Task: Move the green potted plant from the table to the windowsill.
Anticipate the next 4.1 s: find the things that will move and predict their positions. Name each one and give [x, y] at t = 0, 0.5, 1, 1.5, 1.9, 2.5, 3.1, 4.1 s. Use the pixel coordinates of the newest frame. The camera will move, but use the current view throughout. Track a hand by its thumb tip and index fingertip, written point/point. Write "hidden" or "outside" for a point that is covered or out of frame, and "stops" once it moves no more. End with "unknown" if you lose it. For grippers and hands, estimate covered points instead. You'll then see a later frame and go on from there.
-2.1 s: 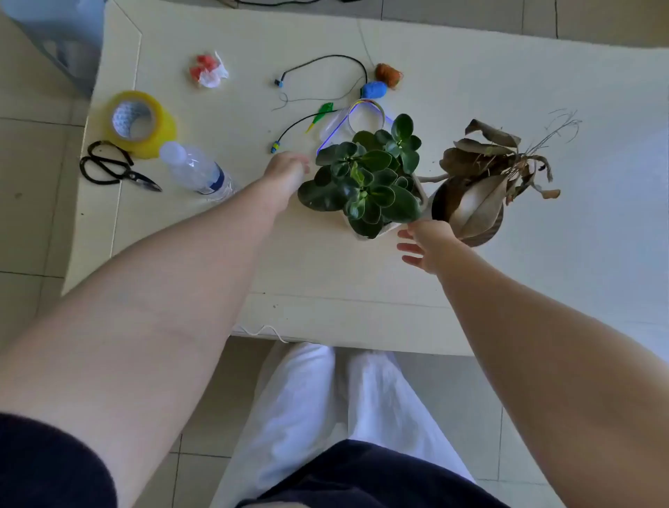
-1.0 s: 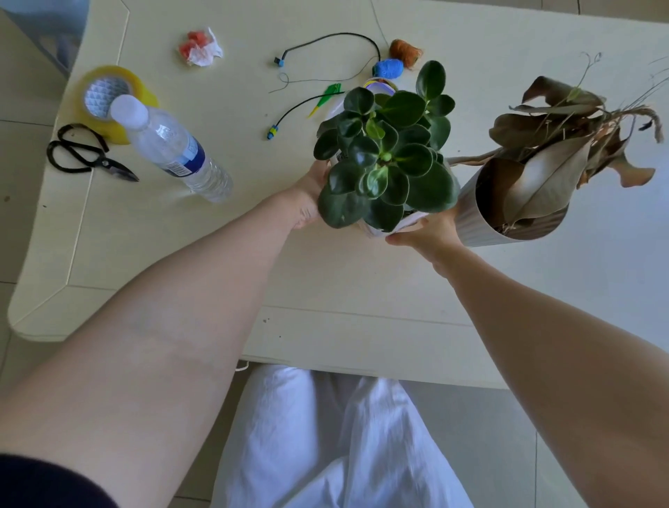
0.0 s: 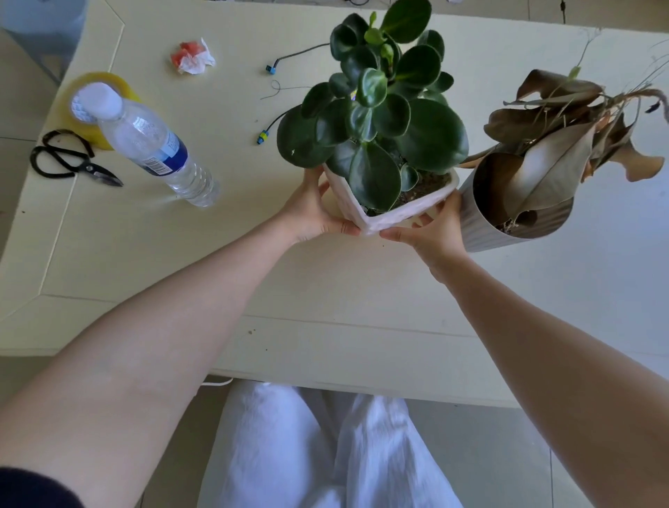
green plant in white square pot: [382, 147] [425, 82] outside hidden hidden hidden hidden hidden
left hand: [363, 234]/[335, 156] [380, 219]/[345, 116] [614, 212]/outside unknown
right hand: [381, 236]/[430, 184] [416, 224]/[492, 149] outside unknown

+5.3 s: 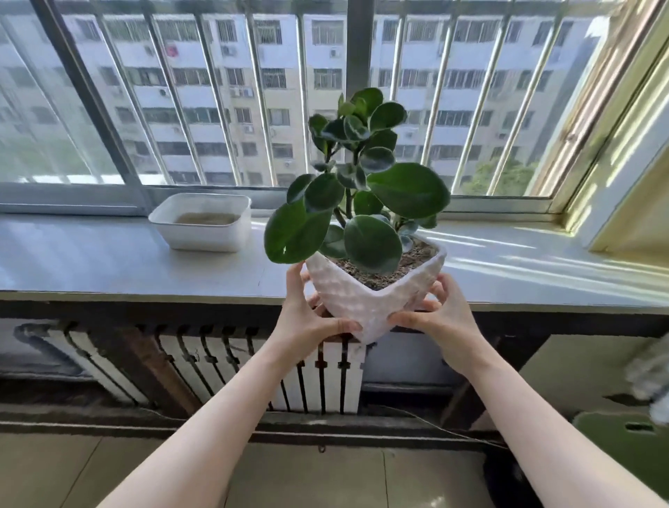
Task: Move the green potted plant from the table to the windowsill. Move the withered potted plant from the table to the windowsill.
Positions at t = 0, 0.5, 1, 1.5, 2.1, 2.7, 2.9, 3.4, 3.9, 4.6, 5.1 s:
green plant in white square pot: [366, 239] [390, 235] [386, 227] [385, 228] [388, 217] [377, 199] [377, 199] [377, 199] hidden hidden hidden
left hand: [360, 322]/[318, 254] [387, 271]/[360, 220] [392, 252]/[363, 213] [385, 249]/[360, 213] [385, 244]/[356, 208] [362, 250]/[362, 271] [331, 292]/[331, 288] outside unknown
right hand: [387, 321]/[409, 276] [406, 272]/[426, 241] [407, 253]/[422, 227] [402, 247]/[418, 223] [398, 238]/[422, 219] [400, 257]/[405, 273] [360, 284]/[359, 286] outside unknown

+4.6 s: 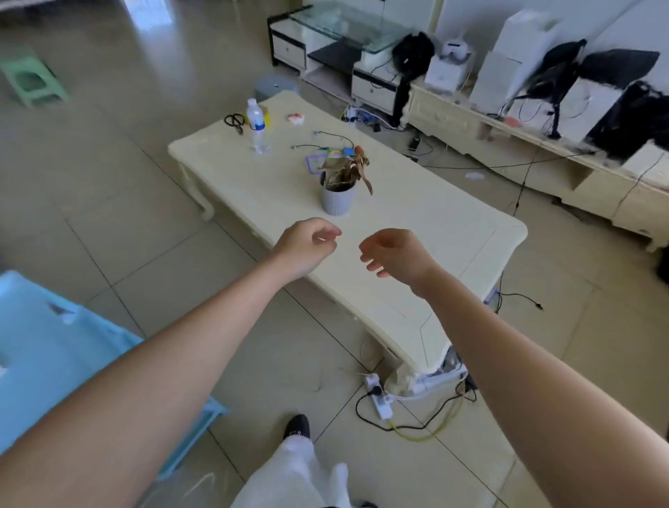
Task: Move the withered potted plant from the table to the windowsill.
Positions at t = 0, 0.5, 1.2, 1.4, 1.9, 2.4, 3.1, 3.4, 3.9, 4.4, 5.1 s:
withered plant in gray ribbed pot: [341, 183] [341, 183] [341, 183] [341, 183] [339, 177] [352, 161] [374, 162] [410, 178] [482, 227] [629, 353] outside
left hand: [332, 241]/[341, 232] [310, 180]/[314, 173] [313, 202]/[309, 190] [321, 208]/[313, 190] [331, 202]/[323, 178] [337, 192]/[330, 165] [352, 197]/[348, 162] [381, 212]/[380, 173] [437, 255]/[453, 208] [541, 362]/[570, 316] outside
right hand: [369, 249]/[360, 252] [339, 187]/[341, 185] [338, 206]/[347, 199] [335, 210]/[354, 198] [328, 201]/[347, 185] [337, 187]/[362, 169] [353, 192]/[385, 170] [382, 207]/[420, 187] [437, 253]/[492, 242] [551, 368]/[636, 378] outside

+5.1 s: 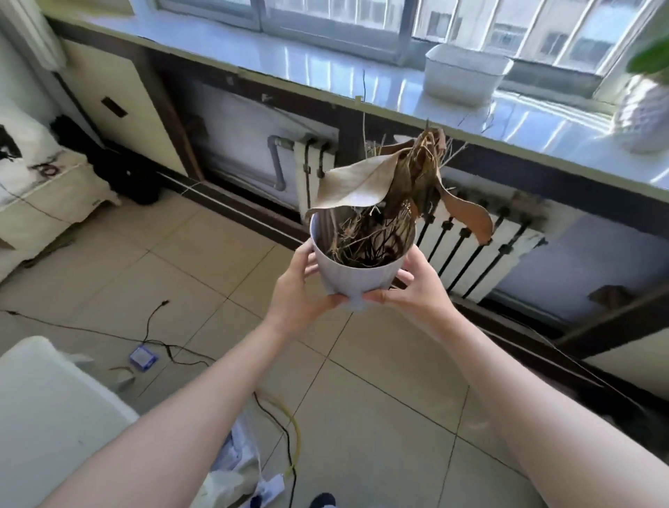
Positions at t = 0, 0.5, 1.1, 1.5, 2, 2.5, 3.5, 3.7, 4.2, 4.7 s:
withered plant in gray ribbed pot: [366, 233] [518, 176] [589, 115] [586, 84] [566, 67] [550, 69] [567, 58] [572, 57] stops
left hand: [349, 299]/[326, 241] [488, 235]/[469, 182] [551, 165]/[543, 121] [551, 130]/[548, 92] [538, 104]/[534, 69] [523, 100]/[520, 73] [544, 98]/[536, 59] [551, 95]/[547, 58] [558, 88]/[550, 52] [565, 87]/[560, 51]
right hand: [362, 299]/[383, 238] [501, 236]/[530, 192] [563, 173]/[595, 140] [561, 131]/[586, 113] [548, 112]/[569, 89] [535, 108]/[551, 87] [559, 97]/[576, 80] [566, 97]/[584, 90] [574, 102]/[587, 87] [572, 107]/[589, 84]

